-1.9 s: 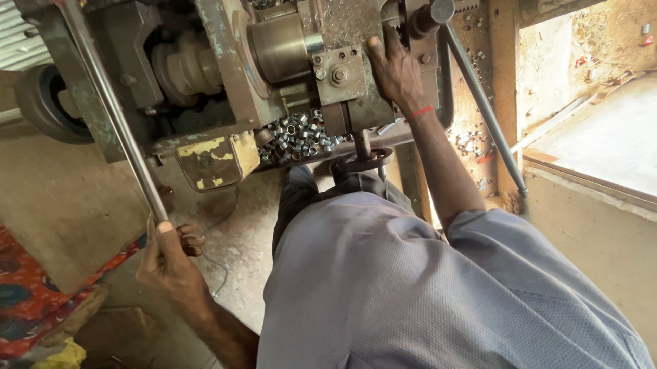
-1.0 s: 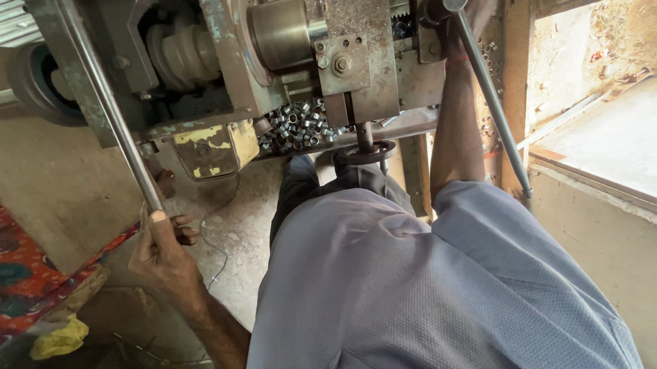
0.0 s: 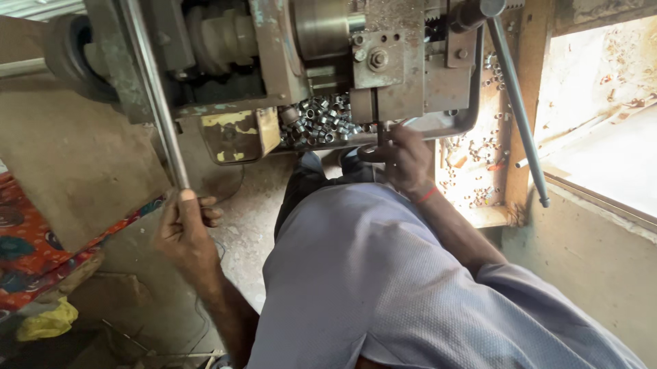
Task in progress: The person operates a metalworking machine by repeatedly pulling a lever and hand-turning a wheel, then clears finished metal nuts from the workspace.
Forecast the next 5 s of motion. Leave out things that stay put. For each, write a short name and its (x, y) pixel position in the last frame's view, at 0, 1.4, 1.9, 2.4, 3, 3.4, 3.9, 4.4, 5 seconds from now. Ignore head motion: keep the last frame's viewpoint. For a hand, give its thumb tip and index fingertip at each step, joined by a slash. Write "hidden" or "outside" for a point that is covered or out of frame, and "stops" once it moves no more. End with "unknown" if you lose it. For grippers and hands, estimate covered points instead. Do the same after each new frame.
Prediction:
long steel lever: (152, 77) (177, 83) (161, 74) (146, 111) (120, 97) (112, 104) (109, 108) stops
dark metal handwheel: (383, 152) (392, 151) (393, 150) (390, 152) (390, 158) (392, 162) (392, 163) (394, 165) (389, 159)
left hand: (186, 193)/(198, 189) (205, 197)/(200, 172) (180, 200)/(169, 186) (91, 252)/(104, 227) (38, 249)/(56, 232) (39, 239)/(11, 235) (9, 248)/(26, 229) (10, 247)/(28, 228) (8, 249)/(33, 232)
right hand: (385, 146)/(385, 137) (326, 65)/(313, 32) (391, 185)/(389, 180) (390, 147)/(391, 146) (358, 154)/(362, 158) (351, 159)/(361, 172) (402, 174)/(400, 171) (412, 180)/(411, 173) (408, 166)/(386, 185)

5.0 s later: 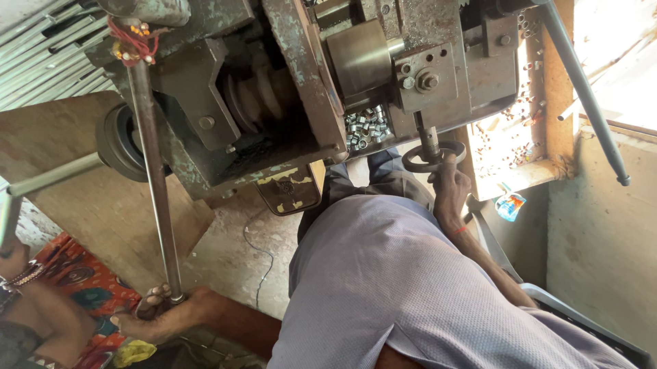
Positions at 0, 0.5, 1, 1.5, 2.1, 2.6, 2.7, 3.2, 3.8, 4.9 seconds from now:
left hand: (116, 325)/(128, 303) (113, 324)/(125, 306) (113, 323)/(119, 304) (127, 319)/(121, 307) (173, 293)/(139, 320) (116, 323)/(126, 305) (118, 323)/(123, 304) (119, 324)/(120, 302) (119, 323)/(122, 303) (112, 323)/(113, 301)
right hand: (453, 157)/(431, 178) (476, 157)/(442, 174) (467, 156)/(443, 179) (443, 167)/(435, 163) (411, 164)/(412, 161) (421, 164)/(418, 160) (414, 168)/(413, 173) (477, 153)/(444, 176) (413, 161)/(417, 166) (435, 159)/(432, 153)

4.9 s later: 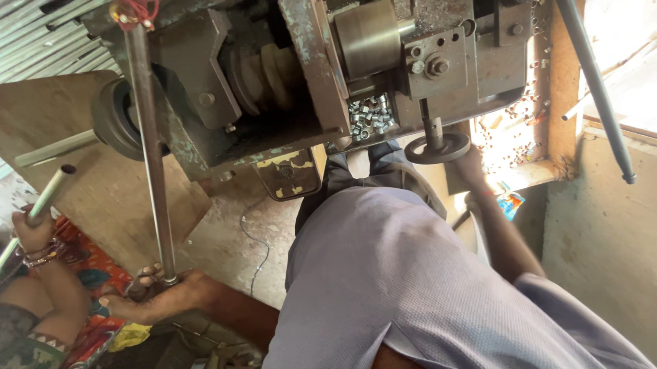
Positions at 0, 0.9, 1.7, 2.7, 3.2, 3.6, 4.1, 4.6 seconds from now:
long steel lever: (151, 151) (153, 151) (170, 154) (152, 153) (152, 154) (152, 155) (150, 155) (162, 154)
left hand: (104, 304)/(106, 282) (109, 302)/(114, 281) (167, 288)/(140, 299) (103, 305)/(107, 286) (107, 306)/(108, 284) (110, 306)/(108, 284) (108, 303)/(107, 283) (161, 285)/(125, 300)
right hand: (438, 153)/(435, 147) (441, 153)/(433, 166) (442, 151)/(441, 138) (446, 155)/(440, 150) (470, 149)/(446, 155) (480, 147)/(452, 172) (445, 156)/(438, 162) (422, 154)/(421, 149)

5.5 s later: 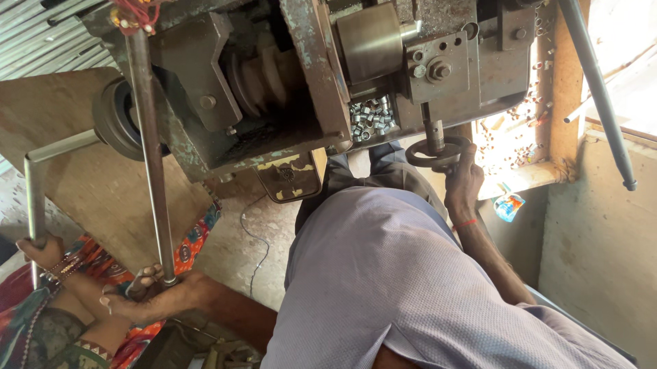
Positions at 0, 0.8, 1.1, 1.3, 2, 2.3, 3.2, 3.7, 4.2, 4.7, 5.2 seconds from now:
left hand: (105, 303)/(104, 281) (107, 300)/(106, 279) (142, 289)/(121, 290) (111, 304)/(112, 288) (106, 300)/(108, 279) (105, 302)/(108, 278) (125, 298)/(113, 290) (108, 305)/(106, 281) (112, 303)/(109, 282) (108, 301)/(109, 280) (116, 305)/(107, 282)
right hand: (475, 149)/(445, 158) (445, 154)/(438, 154) (423, 159)/(423, 153) (420, 155)/(420, 148) (452, 154)/(435, 167) (480, 143)/(450, 167) (425, 160)/(422, 152) (437, 161)/(430, 158) (467, 150)/(442, 165) (449, 154)/(438, 167) (432, 169)/(425, 174)

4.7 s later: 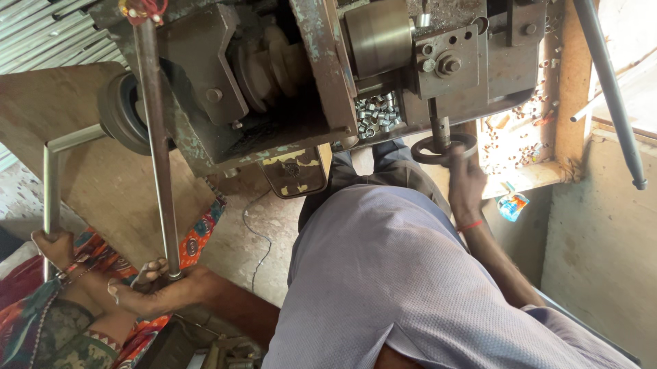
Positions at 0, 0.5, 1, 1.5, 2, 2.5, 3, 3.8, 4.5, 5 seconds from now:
left hand: (112, 295)/(113, 274) (120, 299)/(111, 276) (109, 299)/(107, 274) (112, 298)/(112, 273) (112, 296)/(112, 273) (112, 293)/(113, 271) (172, 274)/(140, 293) (108, 298)/(132, 279) (135, 288)/(109, 288) (131, 288)/(108, 288)
right hand: (455, 152)/(443, 166) (437, 167)/(429, 172) (419, 162)/(422, 146) (435, 155)/(426, 165) (483, 142)/(452, 163) (435, 152)/(433, 152) (439, 152)/(434, 140) (431, 167)/(425, 163) (476, 148)/(448, 153) (490, 146)/(455, 168)

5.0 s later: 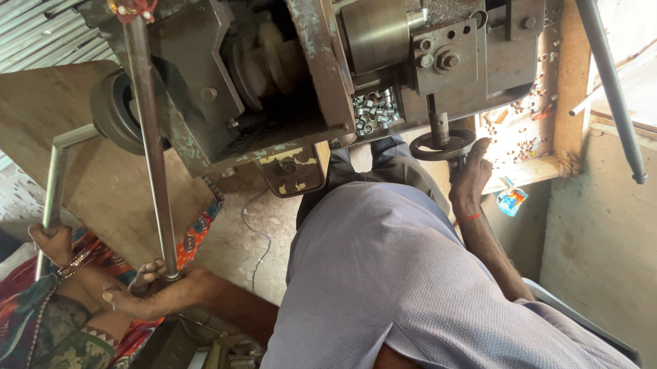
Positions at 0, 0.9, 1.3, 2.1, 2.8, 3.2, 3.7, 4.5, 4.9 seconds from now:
long steel lever: (153, 145) (154, 144) (164, 147) (166, 150) (152, 149) (153, 151) (154, 151) (168, 153) (153, 153)
left hand: (130, 289)/(106, 289) (147, 276)/(117, 288) (163, 278)/(134, 289) (131, 299)/(138, 278) (110, 300)/(108, 282) (110, 300)/(110, 281) (110, 300)/(113, 280) (164, 292)/(133, 297) (108, 308)/(110, 288)
right hand: (489, 141)/(454, 164) (433, 167)/(425, 168) (410, 155)/(414, 153) (412, 147)/(412, 138) (422, 157)/(418, 157) (483, 143)/(450, 157) (441, 150)/(430, 168) (436, 149)/(436, 141) (428, 167)/(421, 167)

